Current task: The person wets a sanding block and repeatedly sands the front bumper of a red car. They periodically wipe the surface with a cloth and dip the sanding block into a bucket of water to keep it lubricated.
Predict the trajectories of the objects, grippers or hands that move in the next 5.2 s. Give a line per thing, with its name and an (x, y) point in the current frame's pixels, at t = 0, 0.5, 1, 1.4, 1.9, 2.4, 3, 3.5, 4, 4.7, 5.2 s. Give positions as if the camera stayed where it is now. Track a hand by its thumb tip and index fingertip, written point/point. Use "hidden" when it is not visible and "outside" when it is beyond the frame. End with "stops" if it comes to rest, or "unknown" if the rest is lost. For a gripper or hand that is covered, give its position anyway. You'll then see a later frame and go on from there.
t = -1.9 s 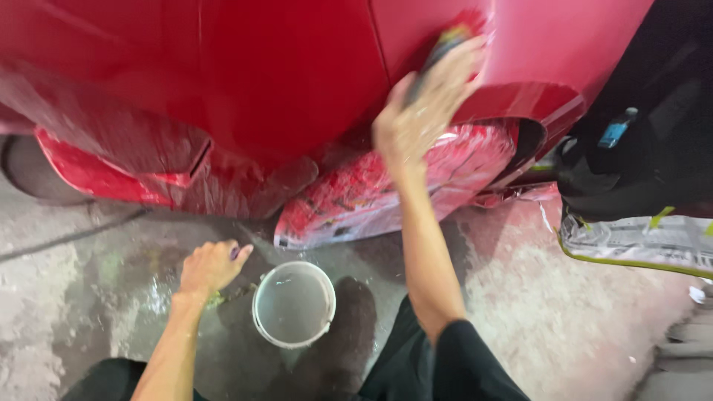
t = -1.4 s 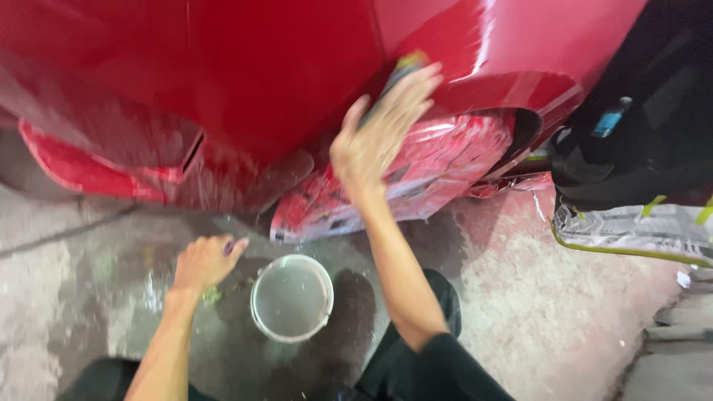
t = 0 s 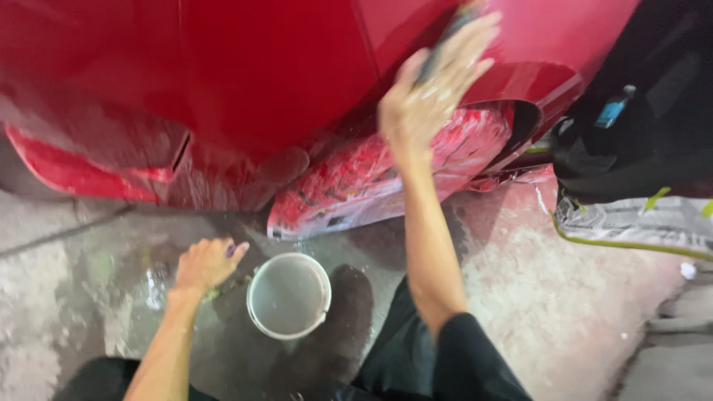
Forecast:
grey and yellow sanding block: (446, 47) (381, 62) (425, 20) (383, 57) (462, 33) (410, 51) (419, 24) (392, 36) (454, 27) (403, 43) (315, 225)
left hand: (246, 245)/(231, 250) (246, 244)/(232, 250) (249, 243)/(235, 247) (246, 244)/(232, 250) (244, 241)/(230, 247) (247, 245)/(232, 249) (250, 248)/(233, 254) (247, 245)/(232, 249) (247, 246)/(232, 249) (248, 247)/(232, 249) (239, 234)/(236, 228)
right hand: (394, 66)/(450, 35) (375, 56)/(433, 25) (383, 48)/(441, 17) (371, 62)/(432, 25) (403, 56)/(463, 31) (397, 57)/(459, 24) (393, 40)/(459, 2) (379, 52)/(445, 11) (391, 48)/(454, 9) (396, 56)/(457, 17) (312, 237)/(313, 218)

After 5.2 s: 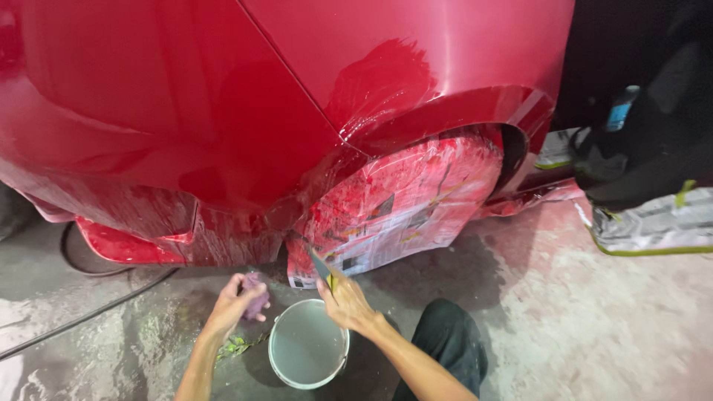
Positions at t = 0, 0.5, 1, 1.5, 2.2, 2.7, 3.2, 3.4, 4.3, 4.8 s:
grey and yellow sanding block: (323, 268) (319, 281) (313, 276) (302, 279) (306, 281) (306, 281) (312, 283) (306, 283) (306, 285) (306, 267)
purple cloth: (254, 294) (275, 324) (300, 347) (288, 343) (302, 128) (426, 76) (431, 56) (342, 84) (279, 352) (306, 340)
left hand: (261, 287)/(259, 281) (275, 302)/(283, 312) (296, 325)/(304, 335) (288, 326)/(295, 321) (320, 139)/(290, 93) (424, 107)/(418, 53) (417, 69)/(429, 25) (349, 100)/(337, 62) (268, 324)/(279, 341) (298, 313)/(310, 318)
right hand: (320, 280)/(321, 263) (320, 287)/(328, 303) (315, 282)/(321, 296) (306, 285)/(311, 294) (309, 286)/(314, 296) (305, 285)/(311, 292) (311, 286)/(317, 296) (305, 288)/(317, 302) (309, 291)/(316, 301) (305, 276)/(309, 298)

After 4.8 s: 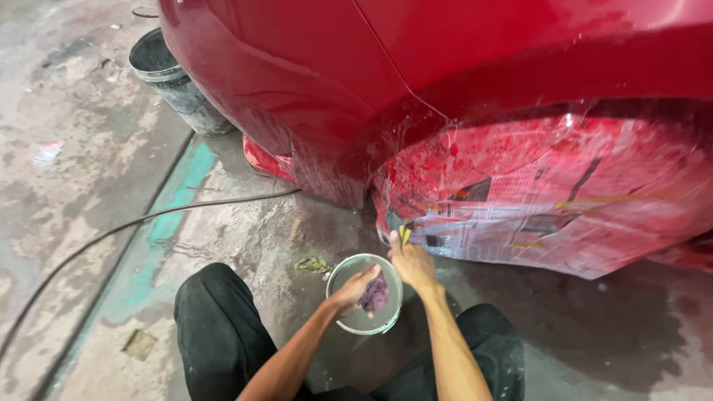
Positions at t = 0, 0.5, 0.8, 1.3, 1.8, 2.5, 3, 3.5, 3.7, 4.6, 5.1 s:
grey and yellow sanding block: (399, 228) (387, 243) (384, 227) (340, 260) (431, 219) (418, 219) (415, 220) (421, 223) (420, 224) (426, 245) (425, 251)
purple cloth: (374, 294) (373, 283) (377, 263) (361, 249) (355, 104) outside outside outside outside (197, 46) (269, 69)
left hand: (376, 267)/(386, 277) (373, 274)/(384, 262) (368, 257)/(365, 251) (341, 244)/(351, 245) (353, 117)/(352, 99) outside outside outside outside (212, 8)/outside (285, 47)/(245, 20)
right hand: (393, 236)/(393, 259) (380, 243)/(386, 242) (388, 233)/(387, 239) (347, 266)/(337, 253) (434, 227)/(418, 233) (421, 227)/(408, 237) (417, 228)/(406, 239) (425, 230)/(414, 248) (424, 232)/(414, 249) (429, 254)/(417, 261) (426, 262)/(414, 266)

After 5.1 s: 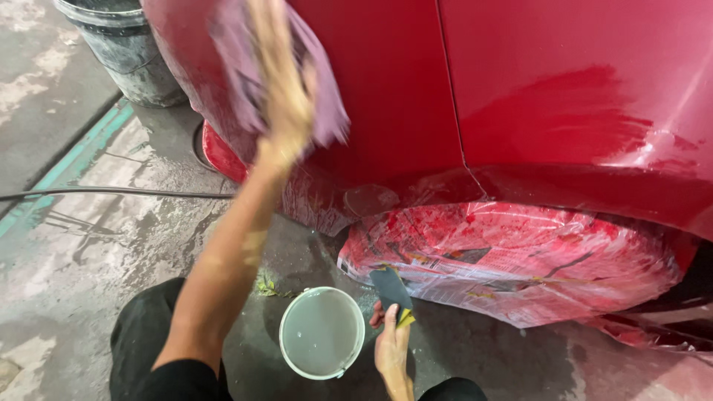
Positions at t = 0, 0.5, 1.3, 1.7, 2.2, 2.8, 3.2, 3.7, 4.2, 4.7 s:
grey and yellow sanding block: (393, 293) (396, 299) (373, 292) (368, 281) (377, 299) (366, 290) (356, 291) (348, 288) (331, 317) (351, 330)
purple cloth: (278, 72) (246, 55) (193, 26) (361, 177) (210, 20) (332, 36) (375, 91) (195, 15) (281, 289) (265, 277)
right hand: (395, 306)/(379, 306) (402, 311)/(382, 307) (380, 303)/(360, 306) (374, 290)/(359, 298) (382, 310)/(369, 309) (367, 298)/(370, 298) (362, 300)/(362, 284) (356, 302)/(346, 280) (325, 327)/(332, 319) (355, 332)/(356, 318)

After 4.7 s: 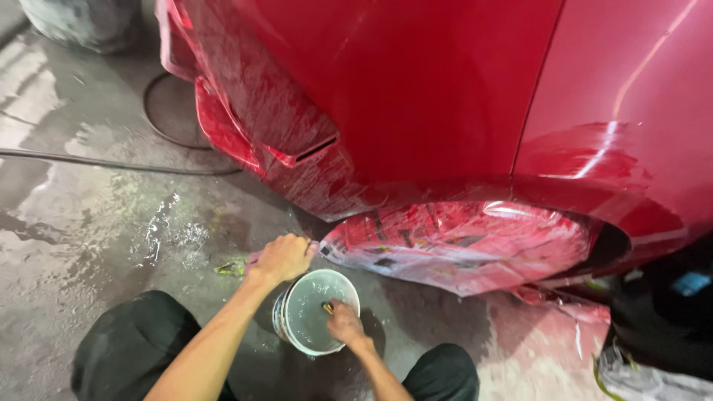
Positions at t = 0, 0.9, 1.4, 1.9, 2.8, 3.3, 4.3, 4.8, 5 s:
grey and yellow sanding block: (329, 309) (468, 38) outside (442, 39) outside (468, 40) outside (494, 43) outside
purple cloth: (258, 261) (270, 256) (264, 251) (263, 256) (265, 252) (262, 253) (255, 246) (266, 248) (268, 245)
right hand: (333, 310)/(332, 298) (476, 64)/(465, 41) (435, 34)/outside (415, 35)/outside (436, 23)/outside (444, 51)/outside (466, 23)/outside (465, 62)/(509, 0) (445, 18)/outside

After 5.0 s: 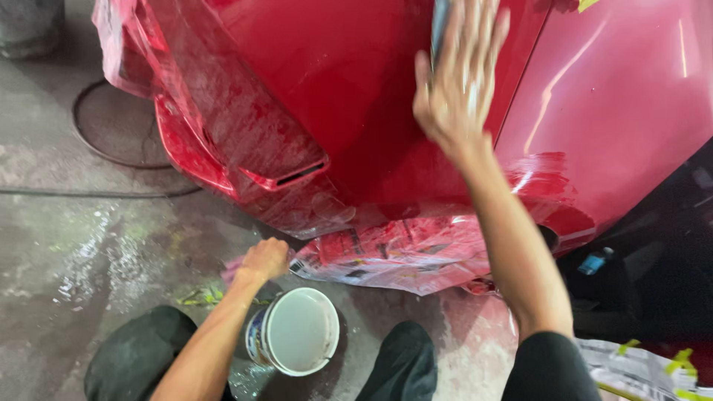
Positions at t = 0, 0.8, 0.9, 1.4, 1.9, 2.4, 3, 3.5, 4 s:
grey and yellow sanding block: (446, 28) outside (411, 26) (418, 101) (425, 48) (446, 22) (438, 131) (458, 84) (466, 54)
purple cloth: (236, 268) (231, 270) (235, 274) (227, 285) (234, 272) (228, 274) (238, 288) (236, 286) (227, 278)
right hand: (421, 65)/(459, 14) (399, 40)/outside (398, 52)/outside (398, 97)/(434, 45) (408, 74)/(443, 20) (425, 64)/(461, 19) (421, 132)/(455, 88) (432, 121)/(471, 82) (437, 96)/(479, 58)

